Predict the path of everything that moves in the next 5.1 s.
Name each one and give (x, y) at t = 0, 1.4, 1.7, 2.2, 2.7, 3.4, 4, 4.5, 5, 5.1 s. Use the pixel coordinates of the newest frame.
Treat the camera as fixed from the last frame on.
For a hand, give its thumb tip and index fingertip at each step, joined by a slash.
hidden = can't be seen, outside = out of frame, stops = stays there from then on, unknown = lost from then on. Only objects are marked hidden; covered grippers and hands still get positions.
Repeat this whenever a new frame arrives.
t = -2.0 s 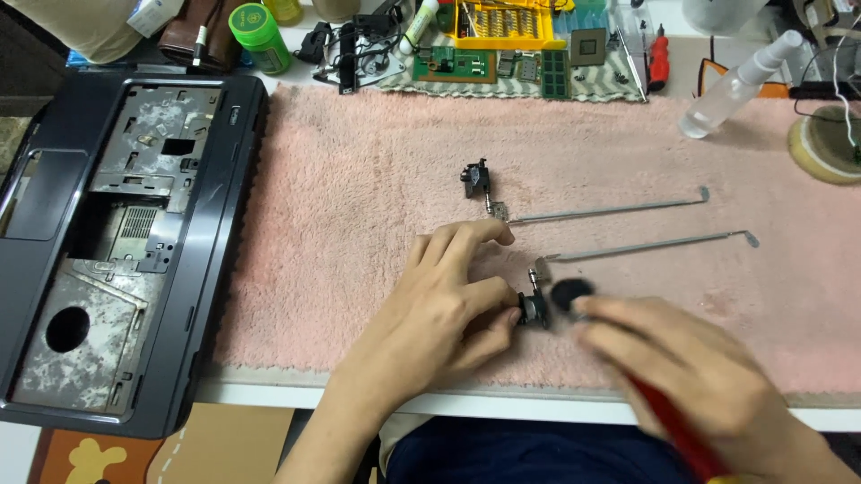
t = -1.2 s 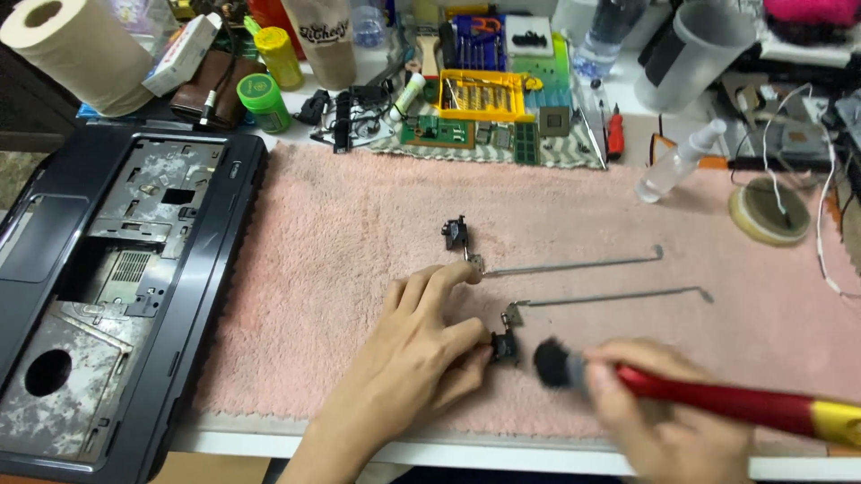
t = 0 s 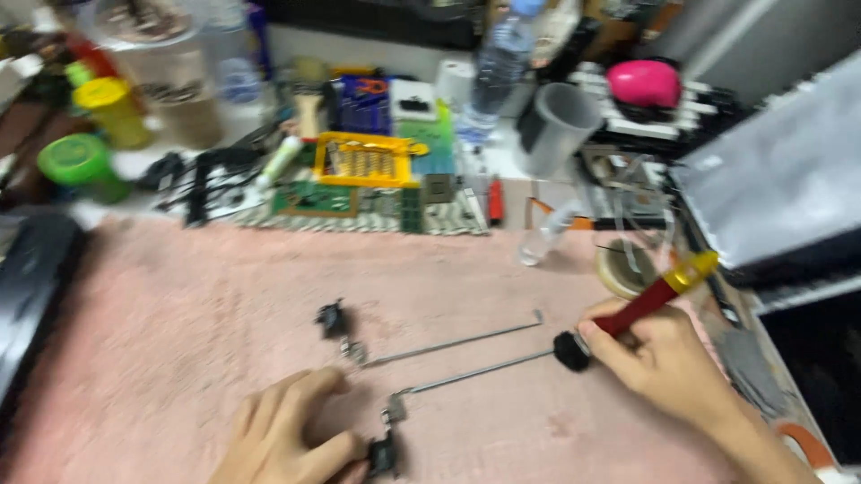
red and yellow handled brush: (639, 308) (621, 321) (619, 323) (642, 319) (642, 334) (663, 325) (625, 431) (554, 470) outside (493, 476)
laptop hinge with long metal bracket: (457, 378) (401, 387) (432, 381) (469, 382) (476, 402) (470, 424) (444, 442) (391, 436) (565, 429) (559, 428)
left hand: (373, 459)/(352, 455) (320, 398)/(315, 384) (354, 396)/(357, 383) (394, 430)/(401, 387) outside/(420, 418) outside/(396, 426) outside/(377, 426) outside/(376, 413) (396, 443)/(383, 420) (396, 439)/(383, 421)
right hand: (584, 331)/(579, 337) (586, 341)/(596, 370) (581, 341)/(570, 351) (594, 347)/(576, 342) (568, 348)/(565, 390) (596, 327)/(598, 340) (528, 408)/(514, 386) (470, 452)/(455, 429) (413, 475)/(404, 466) (403, 467)/(399, 448)

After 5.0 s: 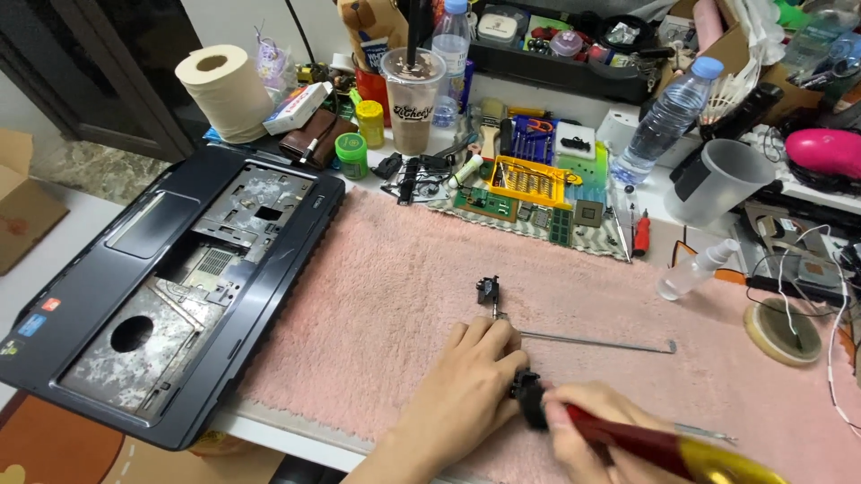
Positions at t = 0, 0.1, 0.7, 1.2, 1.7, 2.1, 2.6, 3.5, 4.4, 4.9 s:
red and yellow handled brush: (639, 441) (615, 432) (619, 435) (612, 459) (753, 407) (776, 421) (761, 418) (699, 381) (540, 422) (601, 461)
laptop hinge with long metal bracket: (689, 429) (683, 425) (522, 383) (633, 419) (577, 403) (591, 399) (590, 393) (569, 417) (597, 404) (625, 408)
left hand: (524, 397)/(517, 375) (525, 393)/(517, 375) (519, 397)/(516, 377) (530, 393)/(517, 377) (550, 397)/(490, 366) (545, 379)/(495, 363) (515, 415)/(504, 366) (517, 424)/(512, 391) (512, 404)/(503, 387) (521, 408)/(489, 400)
right hand: (550, 403)/(541, 399) (540, 400)/(534, 391) (543, 400)/(537, 392) (551, 417)/(536, 406) (668, 379)/(645, 378) (707, 383)/(690, 375) (678, 384)/(664, 367) (609, 378)/(588, 368) (508, 408)/(505, 403) (541, 424)/(534, 399)

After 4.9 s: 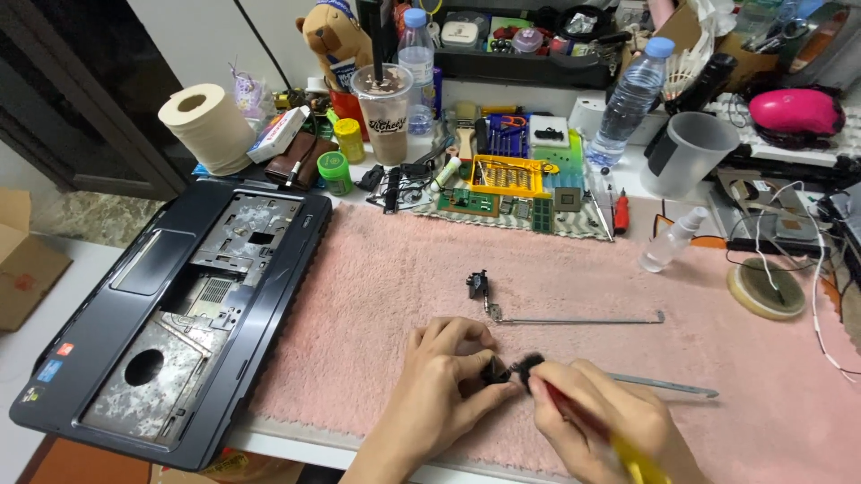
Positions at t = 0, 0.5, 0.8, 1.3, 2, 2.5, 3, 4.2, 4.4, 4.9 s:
red and yellow handled brush: (592, 426) (666, 435) (717, 418) (709, 400) (709, 369) (735, 355) (770, 358) (633, 365) (604, 372) outside
laptop hinge with long metal bracket: (619, 378) (558, 347) (548, 318) (500, 235) (497, 247) stops
laptop hinge with long metal bracket: (554, 321) (554, 321) (554, 321) (554, 321) (554, 321) (553, 319) (573, 344) (520, 393) (600, 343) (622, 378)
left hand: (518, 389)/(489, 386) (514, 378)/(500, 383) (478, 355)/(467, 373) (445, 254)/(419, 273) (466, 287)/(463, 256) (482, 299)/(481, 276) (502, 339)/(490, 313) (455, 382)/(489, 343) (470, 375)/(493, 350) (571, 450)/(568, 426)
right hand: (534, 400)/(524, 378) (606, 396)/(599, 381) (669, 391)/(675, 357) (679, 382)/(671, 354) (682, 364)/(679, 331) (698, 330)/(698, 306) (726, 320)/(730, 300) (567, 374)/(560, 361) (532, 375)/(529, 362) (687, 468)/(669, 449)

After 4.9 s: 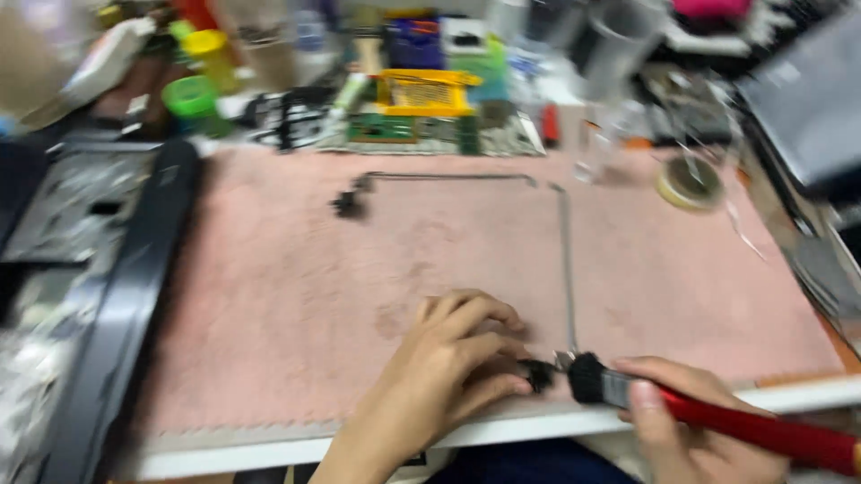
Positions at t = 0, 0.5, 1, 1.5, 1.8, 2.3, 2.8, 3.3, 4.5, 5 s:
red and yellow handled brush: (720, 418) outside (637, 475) (631, 463) (668, 431) (674, 437) (673, 424) (671, 388) (730, 243) (641, 224)
laptop hinge with long metal bracket: (569, 298) (584, 316) (582, 310) (581, 311) (576, 311) (574, 316) (572, 318) (572, 313) (556, 310) (522, 309)
left hand: (528, 387)/(522, 361) (531, 381)/(516, 372) (533, 381)/(518, 372) (533, 387)/(520, 379) (533, 389)/(520, 379) (530, 393)/(516, 385) (531, 394)/(515, 384) (530, 393)/(515, 383) (473, 334)/(471, 340) (462, 351)/(436, 309)
right hand: (642, 377)/(623, 360) (572, 455)/(572, 466) (575, 423)/(566, 417) (566, 417)/(566, 435) (566, 420)/(564, 411) (577, 401)/(575, 404) (576, 400)/(576, 401) (565, 399)/(568, 405) (674, 247)/(643, 271) (591, 245)/(564, 244)

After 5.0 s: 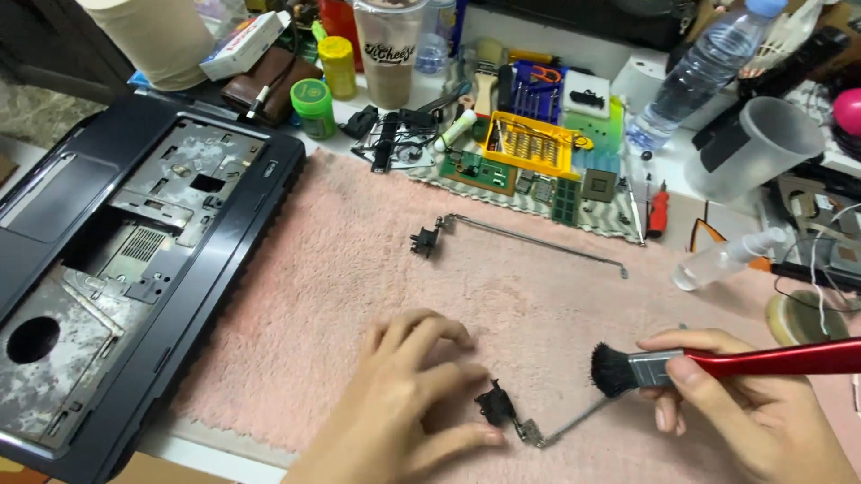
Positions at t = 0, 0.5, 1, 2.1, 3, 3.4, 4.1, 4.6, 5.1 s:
red and yellow handled brush: (747, 363) (680, 465) (727, 471) outside (716, 433) (700, 428) (651, 439) (609, 434) (597, 427)
laptop hinge with long metal bracket: (581, 417) (681, 412) (547, 451) (761, 435) (546, 418) (748, 444) (702, 415) (700, 417) (698, 433)
left hand: (505, 446)/(486, 381) (511, 454)/(514, 433) outside/(547, 453) (555, 442)/(548, 409) (562, 434)/(539, 408) (559, 448)/(530, 410) (542, 400)/(540, 343) (536, 401)/(535, 356) (535, 397)/(537, 357)
right hand: (676, 364)/(641, 348) (600, 472)/(576, 442) (647, 466)/(621, 451) (589, 468)/(569, 448) (622, 432)/(595, 435) (607, 431)/(585, 435) (590, 414)/(582, 417) (557, 425)/(562, 431) (551, 423)/(563, 443)

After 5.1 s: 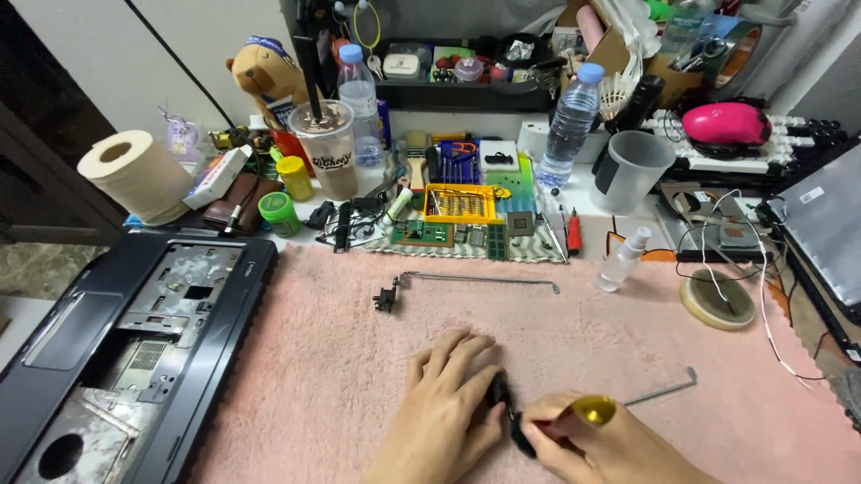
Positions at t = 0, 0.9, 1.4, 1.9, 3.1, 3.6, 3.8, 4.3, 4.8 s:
red and yellow handled brush: (562, 422) (590, 424) (780, 378) outside (788, 462) (682, 447) (788, 452) outside (752, 416)
laptop hinge with long metal bracket: (632, 401) (626, 402) (591, 413) (637, 419) (575, 452) (587, 447) (596, 450) (569, 440) (560, 440)
left hand: (504, 407)/(498, 372) (503, 406)/(504, 365) (498, 404)/(498, 368) (485, 404)/(491, 358) (497, 419)/(499, 385) (520, 439)/(518, 430) (514, 438)/(517, 432) (484, 400)/(490, 374) (480, 405)/(485, 373)
right hand: (524, 428)/(540, 444) (561, 419)/(555, 429) (723, 376)/(716, 400) (580, 481)/(564, 448) (680, 452)/(654, 425) (645, 460)/(631, 461) (733, 461)/(715, 458) (797, 433)/(777, 411) (717, 414)/(701, 412)

